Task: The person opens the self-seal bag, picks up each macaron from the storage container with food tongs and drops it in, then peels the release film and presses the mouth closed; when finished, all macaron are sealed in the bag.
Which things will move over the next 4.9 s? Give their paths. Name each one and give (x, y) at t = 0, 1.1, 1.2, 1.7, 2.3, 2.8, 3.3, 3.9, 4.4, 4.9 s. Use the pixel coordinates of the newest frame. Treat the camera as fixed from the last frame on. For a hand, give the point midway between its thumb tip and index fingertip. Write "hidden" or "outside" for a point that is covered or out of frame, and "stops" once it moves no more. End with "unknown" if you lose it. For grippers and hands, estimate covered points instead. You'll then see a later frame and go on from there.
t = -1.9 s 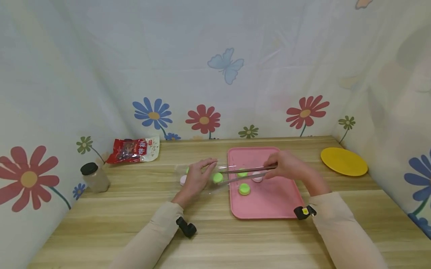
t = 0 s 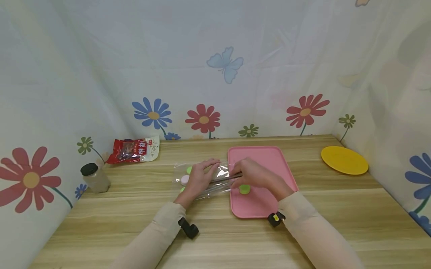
metal food tongs: (217, 182) (232, 178) (236, 178) (252, 178) (273, 169) (273, 169) (273, 170) (261, 169) (243, 170) (231, 168)
green macaron: (242, 172) (242, 172) (242, 172) (242, 172) (242, 172) (242, 172) (244, 172) (231, 172) (215, 173) (206, 170)
right hand: (225, 182) (242, 177) (245, 176) (261, 176) (282, 170) (282, 171) (282, 170) (274, 169) (251, 172) (239, 170)

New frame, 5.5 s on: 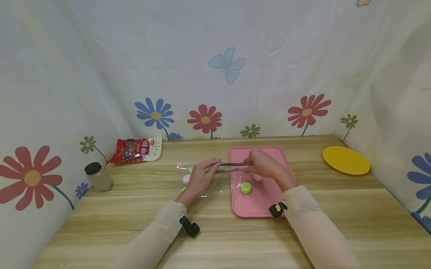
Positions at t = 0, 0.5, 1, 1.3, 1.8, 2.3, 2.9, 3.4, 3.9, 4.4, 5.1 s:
metal food tongs: (230, 167) (232, 166) (245, 169) (256, 168) (269, 169) (275, 178) (276, 181) (281, 177) (283, 168) (279, 166) (243, 172)
green macaron: (246, 188) (246, 188) (246, 188) (246, 188) (246, 188) (246, 188) (246, 188) (250, 182) (249, 170) (246, 165) (214, 179)
right hand: (238, 170) (240, 169) (253, 173) (263, 170) (279, 170) (285, 176) (285, 178) (290, 176) (292, 169) (287, 167) (252, 171)

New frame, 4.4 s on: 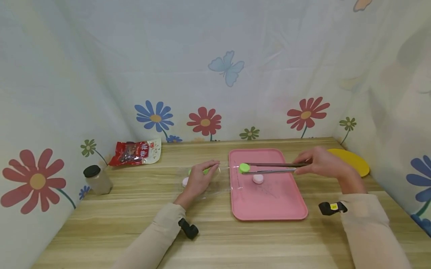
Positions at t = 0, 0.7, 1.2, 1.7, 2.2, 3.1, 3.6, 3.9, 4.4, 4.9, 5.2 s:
metal food tongs: (277, 168) (242, 175) (230, 174) (229, 174) (240, 175) (286, 173) (286, 176) (287, 176) (278, 170) (251, 176) (242, 179)
green macaron: (244, 167) (213, 181) hidden hidden hidden hidden hidden hidden hidden hidden hidden
pink macaron: (258, 179) (258, 179) (258, 179) (258, 179) (258, 179) (258, 179) (257, 178) (259, 178) (246, 172) (223, 183) (214, 187)
right hand: (286, 169) (251, 174) (240, 174) (238, 174) (249, 174) (295, 173) (298, 175) (298, 175) (288, 170) (262, 174) (253, 176)

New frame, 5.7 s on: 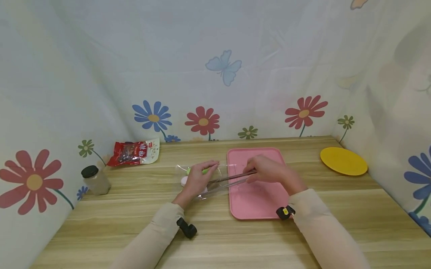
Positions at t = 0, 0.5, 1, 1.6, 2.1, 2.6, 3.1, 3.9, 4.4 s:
metal food tongs: (230, 180) (227, 183) (229, 182) (229, 182) (247, 175) (277, 151) (298, 153) (300, 166) (299, 165)
right hand: (240, 178) (238, 181) (241, 179) (241, 180) (258, 173) (280, 158) (296, 159) (298, 173) (294, 166)

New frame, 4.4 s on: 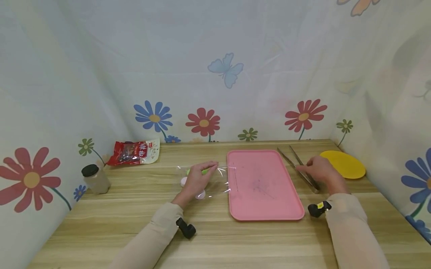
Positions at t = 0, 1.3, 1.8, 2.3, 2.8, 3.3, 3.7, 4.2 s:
clear self-seal bag: (205, 182) (205, 183) (205, 183) (204, 182) (204, 185) (202, 207) (199, 217) (201, 214)
green macaron: hidden hidden hidden (186, 198) (188, 199) (203, 227) (214, 238) (219, 233)
green macaron: (205, 172) (205, 172) (205, 172) (205, 172) (202, 173) (191, 197) (187, 214) (188, 213)
green macaron: hidden hidden (203, 180) (203, 180) (203, 182) (200, 202) (199, 215) (200, 214)
pink macaron: (201, 195) (201, 195) (201, 195) (201, 195) (202, 195) (212, 212) (217, 219) (218, 215)
pink macaron: (184, 182) (184, 182) (185, 183) (186, 184) (186, 185) (188, 218) (194, 236) (199, 233)
green macaron: (189, 172) (189, 172) (189, 172) (189, 172) (192, 175) (183, 205) (183, 226) (186, 226)
left hand: (214, 164) (213, 163) (210, 157) (212, 160) (204, 164) (186, 182) (179, 193) (179, 194)
right hand: (293, 168) (223, 188) (223, 191) (224, 192) (227, 193) (230, 186) (224, 186) (220, 179)

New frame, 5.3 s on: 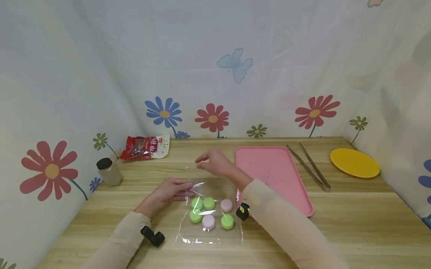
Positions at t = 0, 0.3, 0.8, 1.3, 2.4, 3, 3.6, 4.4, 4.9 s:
thin clear release film strip: (211, 167) (211, 167) (211, 167) (211, 168) (250, 150) (263, 157) (273, 163) (269, 163) (269, 163)
right hand: (193, 163) (186, 168) (183, 173) (185, 170) (264, 130) (280, 129) (278, 159) (275, 145) (233, 171)

